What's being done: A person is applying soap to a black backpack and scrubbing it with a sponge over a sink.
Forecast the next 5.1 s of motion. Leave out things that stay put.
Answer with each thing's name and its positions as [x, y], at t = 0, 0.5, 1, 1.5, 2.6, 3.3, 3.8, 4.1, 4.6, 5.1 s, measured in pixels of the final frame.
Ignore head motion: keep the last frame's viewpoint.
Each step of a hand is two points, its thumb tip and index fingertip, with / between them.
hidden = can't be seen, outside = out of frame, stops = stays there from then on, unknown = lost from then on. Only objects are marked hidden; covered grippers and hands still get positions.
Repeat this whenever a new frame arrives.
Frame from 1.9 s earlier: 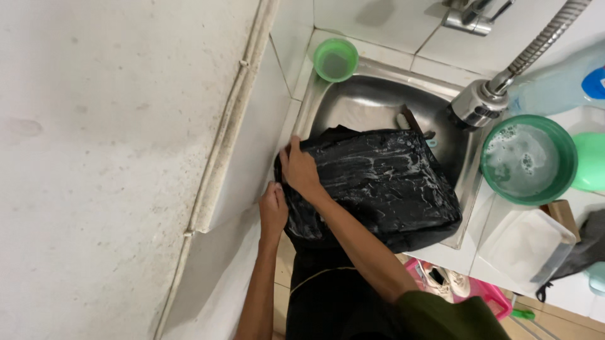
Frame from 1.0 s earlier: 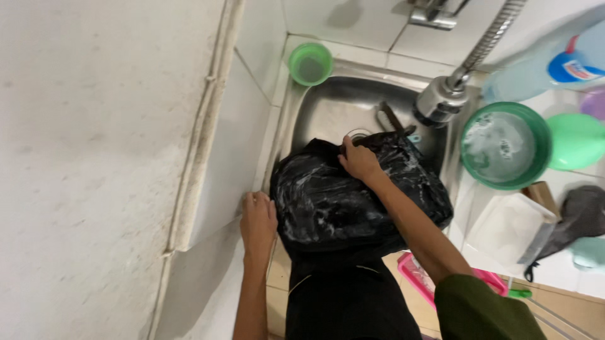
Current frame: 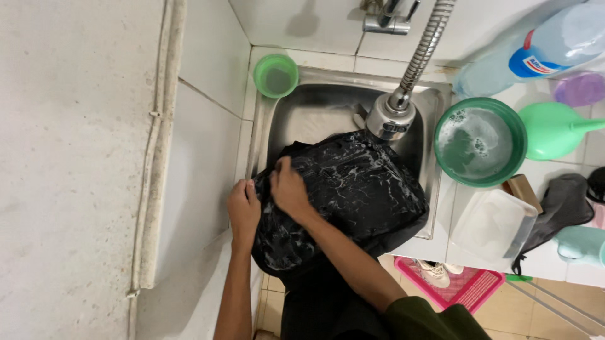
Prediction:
black backpack: [338, 201] [337, 200] [332, 204] [332, 203] [331, 193] [333, 195] [328, 199] [326, 197] [334, 198] [333, 200]
small dark scrubbing sponge: [279, 167] hidden hidden hidden [247, 221] [271, 223] [239, 232] [321, 221] hidden hidden
left hand: [249, 183]/[254, 199] [244, 185]/[249, 198] [245, 180]/[249, 193] [248, 178]/[251, 189] [229, 200]/[229, 197] [253, 243]/[261, 245] [239, 243]/[254, 244] [235, 241]/[245, 238] [316, 207]/[314, 192] [358, 225]/[350, 194]
right hand: [272, 175]/[277, 168] [270, 168]/[275, 160] [331, 148]/[336, 134] [331, 158]/[330, 147] [245, 233]/[248, 227] [269, 233]/[271, 225] [234, 241]/[234, 232] [328, 234]/[322, 227] [317, 214]/[318, 206] [376, 211]/[371, 196]

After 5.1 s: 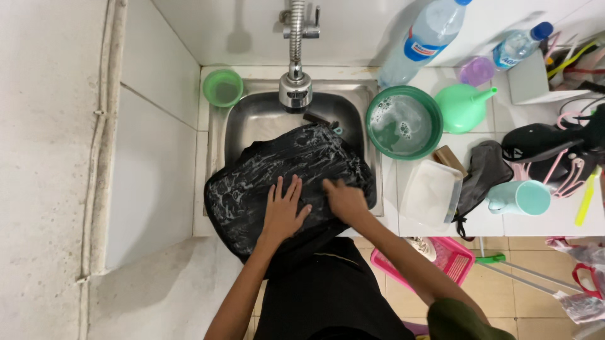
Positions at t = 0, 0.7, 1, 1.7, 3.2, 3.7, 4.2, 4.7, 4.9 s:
black backpack: [288, 192] [284, 186] [279, 188] [282, 191] [281, 191] [295, 201] [274, 191] [274, 178] [270, 183]
small dark scrubbing sponge: hidden [402, 122] [399, 120] [328, 181] [401, 119] [395, 127] [369, 147] [336, 167] [324, 175]
left hand: [314, 211]/[303, 185] [325, 170]/[320, 175] [312, 169]/[302, 173] [316, 184]/[316, 182] [357, 175]/[346, 175] [288, 229]/[281, 217] [304, 233]/[299, 230] [282, 203]/[289, 197] [289, 205]/[295, 203]
right hand: [331, 198]/[325, 185] [397, 134]/[401, 115] [394, 122]/[404, 109] [322, 192]/[329, 181] [391, 120]/[410, 113] [390, 120]/[405, 119] [375, 143]/[379, 134] [273, 232]/[273, 224] [319, 183]/[322, 174]

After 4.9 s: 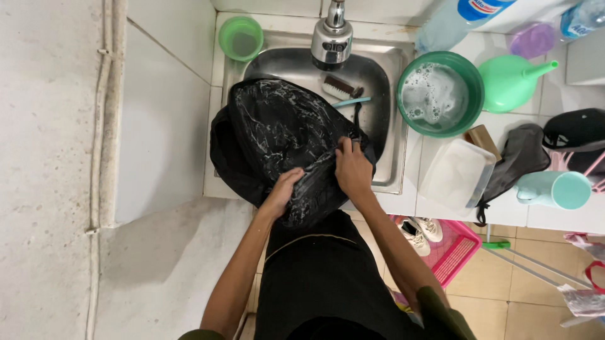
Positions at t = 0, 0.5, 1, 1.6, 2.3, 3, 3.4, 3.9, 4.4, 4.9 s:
black backpack: [286, 149] [289, 145] [286, 144] [286, 147] [284, 147] [279, 146] [283, 151] [332, 151] [273, 143] [268, 150]
small dark scrubbing sponge: [344, 145] hidden hidden [344, 153] [360, 154] [409, 101] [360, 125] [439, 122] [309, 190] [326, 144]
left hand: [304, 174]/[310, 173] [290, 167]/[300, 166] [298, 170]/[303, 172] [302, 175]/[308, 172] [313, 192]/[307, 171] [326, 128]/[321, 153] [315, 131]/[327, 140] [361, 137]/[363, 159] [295, 200]/[287, 194] [259, 195]/[270, 196]
right hand: [338, 154]/[342, 145] [273, 193]/[273, 184] [298, 201]/[295, 191] [339, 161]/[343, 153] [355, 161]/[357, 152] [406, 104]/[414, 87] [350, 133]/[356, 123] [434, 122]/[443, 109] [315, 182]/[310, 178] [323, 143]/[324, 138]

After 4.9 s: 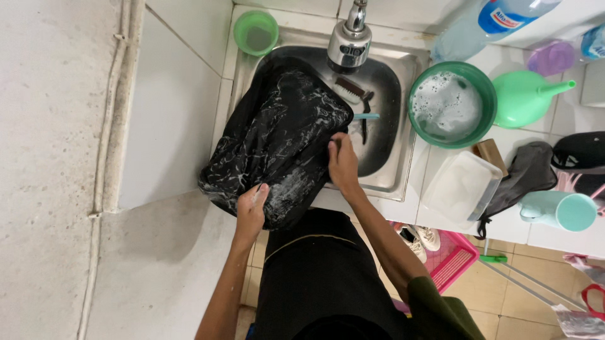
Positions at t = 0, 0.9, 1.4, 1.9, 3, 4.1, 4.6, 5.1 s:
black backpack: [276, 146] [281, 145] [281, 145] [276, 146] [296, 140] stops
small dark scrubbing sponge: [336, 146] [369, 144] [382, 142] [404, 155] [411, 165] stops
small green plastic cup: [255, 33] [255, 33] [255, 33] [255, 33] [263, 35] [556, 148] [570, 136] [572, 128]
left hand: [263, 191]/[274, 193] [289, 189]/[283, 179] [320, 180]/[316, 149] [355, 161]/[350, 138] [246, 48]/[242, 36] [539, 150]/[541, 135] [558, 137]/[551, 130] [560, 132]/[549, 129]
right hand: [332, 144]/[333, 140] [370, 134]/[380, 134] [378, 151]/[395, 145] [401, 170]/[409, 170] [272, 41]/[276, 34] [571, 170]/[574, 160] [580, 157]/[582, 157] [567, 147]/[557, 150]

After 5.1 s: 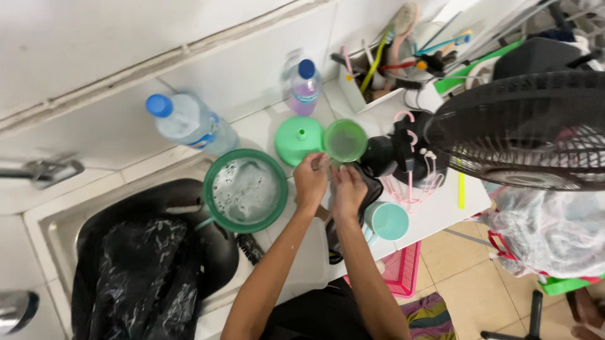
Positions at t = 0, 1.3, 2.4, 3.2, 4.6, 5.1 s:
black backpack: [137, 279] outside outside outside outside outside
small dark scrubbing sponge: [250, 247] [230, 193] [156, 276] [161, 265] [145, 240] [190, 289]
left hand: [328, 160]/[325, 158] [148, 305]/[162, 309] [147, 305]/[157, 295] [149, 310]/[156, 313] outside outside
right hand: [344, 167]/[347, 165] [208, 209]/[224, 195] [136, 299]/[136, 281] [137, 284]/[135, 268] [113, 264]/[120, 257] [167, 331]/[161, 310]

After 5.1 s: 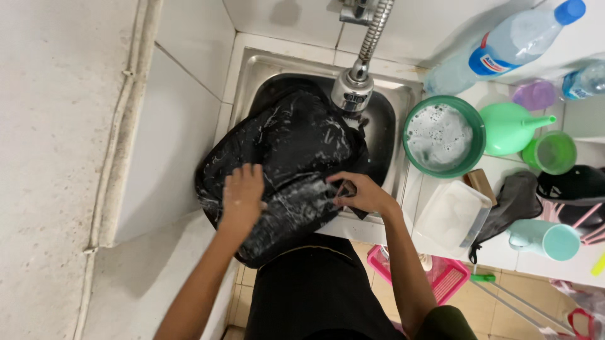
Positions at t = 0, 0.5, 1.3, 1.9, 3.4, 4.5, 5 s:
black backpack: [282, 172] [282, 178] [277, 178] [282, 176] [270, 187] [276, 185] [272, 202]
small dark scrubbing sponge: [346, 189] [360, 177] [338, 168] [295, 208] [336, 141] [433, 128] [331, 163]
left hand: [264, 209]/[258, 178] [318, 201]/[316, 187] [299, 201]/[295, 208] [296, 198]/[292, 207] [315, 185]/[315, 184] [323, 159]/[322, 159] [319, 173]/[329, 180]
right hand: [332, 208]/[327, 189] [346, 180]/[362, 171] [333, 175]/[341, 172] [284, 220]/[296, 211] [331, 141]/[337, 134] [425, 140]/[436, 125] [329, 170]/[331, 167]

